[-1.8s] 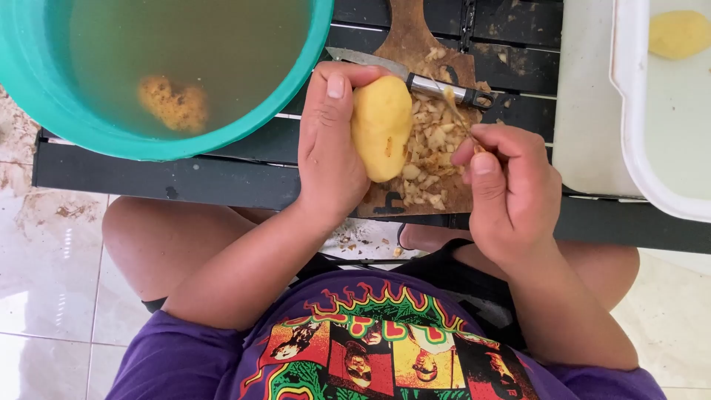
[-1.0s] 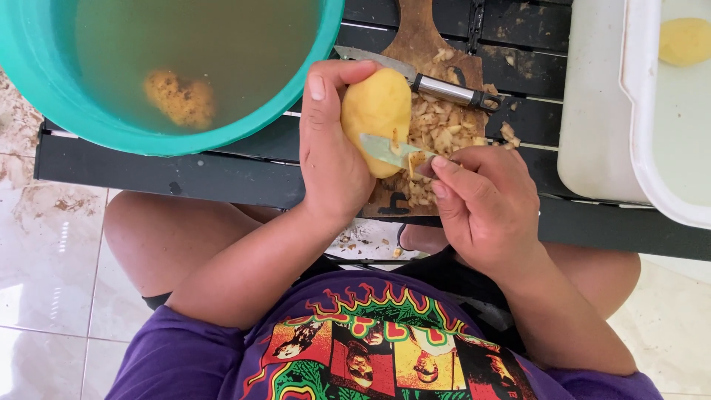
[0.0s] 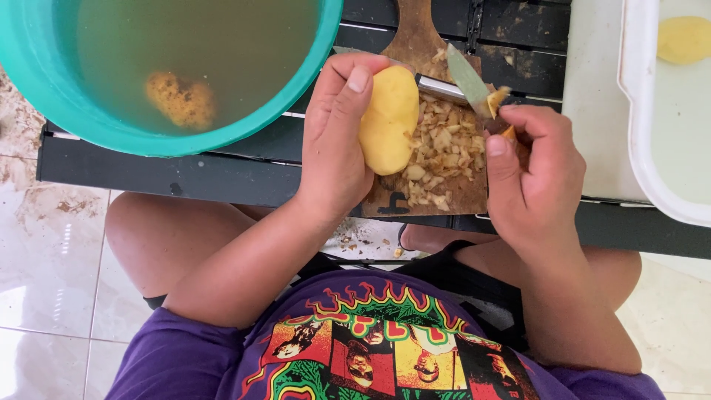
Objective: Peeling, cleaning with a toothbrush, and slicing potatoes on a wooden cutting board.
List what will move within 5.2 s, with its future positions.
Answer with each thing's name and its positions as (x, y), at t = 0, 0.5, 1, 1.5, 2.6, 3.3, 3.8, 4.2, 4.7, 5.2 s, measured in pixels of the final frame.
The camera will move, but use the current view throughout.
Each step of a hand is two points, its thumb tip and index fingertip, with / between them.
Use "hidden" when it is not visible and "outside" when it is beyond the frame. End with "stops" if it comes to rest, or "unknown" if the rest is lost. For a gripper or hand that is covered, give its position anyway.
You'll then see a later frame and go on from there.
peeled yellow potato: (390, 119) (384, 113) (393, 110) (385, 114) (365, 119) (411, 153) (413, 151) (401, 136) (412, 148) (370, 122)
paring knife with orange handle: (491, 116) (482, 146) (483, 140) (473, 151) (439, 179) (454, 172) (445, 173) (472, 156) (464, 156) (437, 174)
left hand: (358, 79)/(382, 69) (368, 110)/(374, 58) (373, 134)/(386, 50) (381, 102)/(379, 57) (333, 89)/(355, 62) (392, 127)/(416, 106) (394, 126)/(420, 105) (386, 107)/(405, 86) (398, 117)/(432, 96) (345, 92)/(367, 70)
right hand: (495, 138)/(510, 114) (477, 155)/(494, 124) (493, 160)/(500, 137) (478, 163)/(488, 148) (435, 188)/(456, 183) (456, 179)/(454, 181) (449, 182)/(456, 189) (483, 168)/(474, 170) (479, 166)/(465, 157) (439, 187)/(443, 172)

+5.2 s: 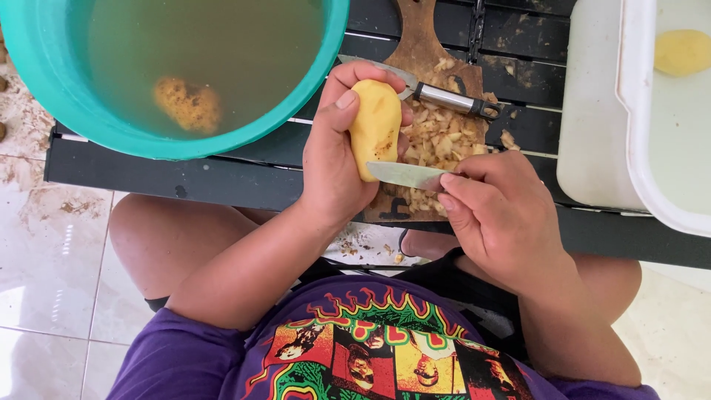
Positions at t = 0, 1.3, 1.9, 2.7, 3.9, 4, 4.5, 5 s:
peeled yellow potato: (375, 128) (380, 136) (407, 163) (413, 163) (414, 160) (413, 160) (417, 160) (393, 141)
paring knife with orange handle: (440, 180) (438, 183) (456, 173) (461, 164) (438, 177) (438, 180) (433, 183) (449, 181)
left hand: (352, 98)/(374, 77) (350, 102)/(383, 83) (388, 124)/(421, 111) (395, 118)/(431, 113) (396, 134)/(432, 123) (396, 134)/(431, 126) (399, 128)/(435, 123) (366, 103)/(400, 92)
right hand: (441, 194)/(446, 178) (439, 195)/(448, 183) (454, 183)/(464, 190) (459, 175)/(471, 183) (441, 189)/(453, 192) (440, 192)/(455, 196) (440, 195)/(443, 197) (458, 193)/(453, 169)

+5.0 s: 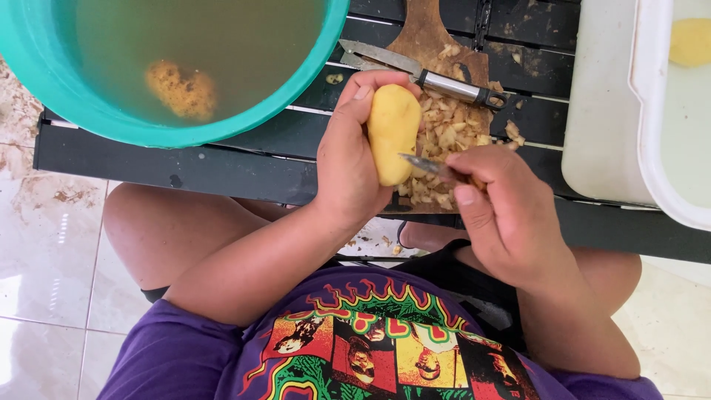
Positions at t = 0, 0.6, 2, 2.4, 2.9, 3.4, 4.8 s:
peeled yellow potato: (393, 133) (384, 132) (387, 136) (415, 156) (424, 164) (416, 165) (417, 157)
paring knife with orange handle: (451, 174) (432, 175) (445, 176) (445, 180) (441, 196) (450, 172) (519, 159)
left hand: (365, 93)/(400, 82) (350, 100)/(384, 80) (354, 94)/(387, 79) (391, 118)/(431, 110) (405, 129)/(441, 125) (399, 119)/(437, 116) (403, 111)/(440, 109)
right hand: (460, 187)/(455, 162) (436, 186)/(440, 172) (454, 186)/(458, 170) (456, 183)/(457, 183) (453, 198)/(452, 211) (461, 176)/(456, 187) (482, 188)/(506, 173)

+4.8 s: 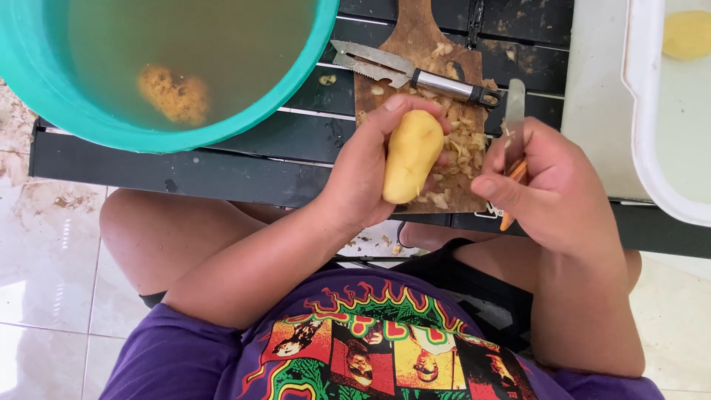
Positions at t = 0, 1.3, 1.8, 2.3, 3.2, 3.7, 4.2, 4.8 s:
peeled yellow potato: (412, 156) (397, 133) (394, 132) (392, 130) (414, 114) (416, 101) (412, 106) (403, 102)
paring knife with orange handle: (514, 156) (474, 130) (443, 170) (449, 168) (526, 113) (520, 115) (497, 113) (489, 146)
left hand: (398, 110)/(435, 107) (339, 70)/(417, 69) (333, 74)/(421, 76) (336, 73)/(414, 73) (408, 99)/(404, 51) (431, 143)/(420, 43) (429, 140)/(416, 58) (434, 131)/(395, 60)
right hand: (479, 186)/(502, 170) (478, 155)/(479, 124) (440, 175)/(450, 150) (449, 174)/(470, 160) (544, 118)/(530, 95) (516, 154)/(529, 112) (490, 145)/(510, 108) (505, 159)/(503, 143)

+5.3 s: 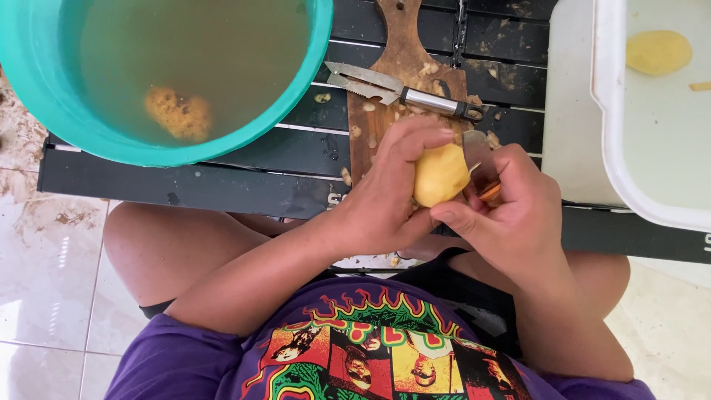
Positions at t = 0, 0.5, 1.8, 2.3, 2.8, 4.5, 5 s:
peeled yellow potato: (441, 174) (444, 178) (430, 168) (437, 167) (419, 127) outside hidden
paring knife with orange handle: (483, 173) (486, 178) (506, 161) (507, 134) (523, 133) (489, 136) (489, 136)
left hand: (447, 205)/(445, 135) (445, 205)/(453, 143) (443, 205)/(426, 132) (439, 195)/(442, 125) (435, 160)/(433, 84) outside (578, 113)/(576, 111)
right hand: (434, 211)/(476, 186) (437, 211)/(476, 180) (534, 150)/(496, 170) (499, 150)/(492, 140) (524, 165)/(532, 119) outside outside

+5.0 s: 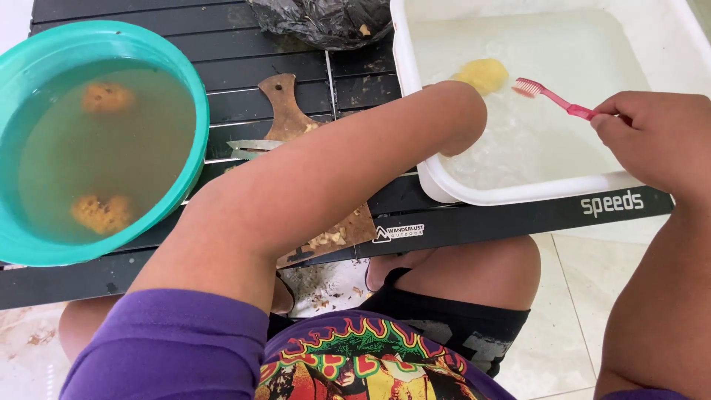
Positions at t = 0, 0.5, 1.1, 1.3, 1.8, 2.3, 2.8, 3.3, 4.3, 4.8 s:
peeled yellow potato: hidden hidden (506, 40) (497, 47) (501, 38) (507, 28) (494, 83) (510, 66) (528, 24) (530, 21)
pink toothbrush: (570, 108) (593, 95) (564, 86) (547, 77) (558, 70) (551, 85) (600, 55) (589, 63) (590, 61) (570, 82)
left hand: (444, 138)/(446, 137) (457, 121)/(475, 110) outside/(535, 25) outside/(531, 35) outside/(512, 38) outside/(511, 39) (451, 112)/(465, 98) (492, 93)/(502, 49) (508, 69)/outside (513, 74)/outside
right hand: (612, 117)/(606, 126) (632, 110)/(620, 113) (609, 94)/(605, 86) (584, 81)/(582, 78) (569, 94)/(573, 83) (576, 98)/(583, 90) (624, 75)/(623, 86) (604, 84)/(615, 103) (594, 73)/(603, 99) (583, 99)/(584, 85)

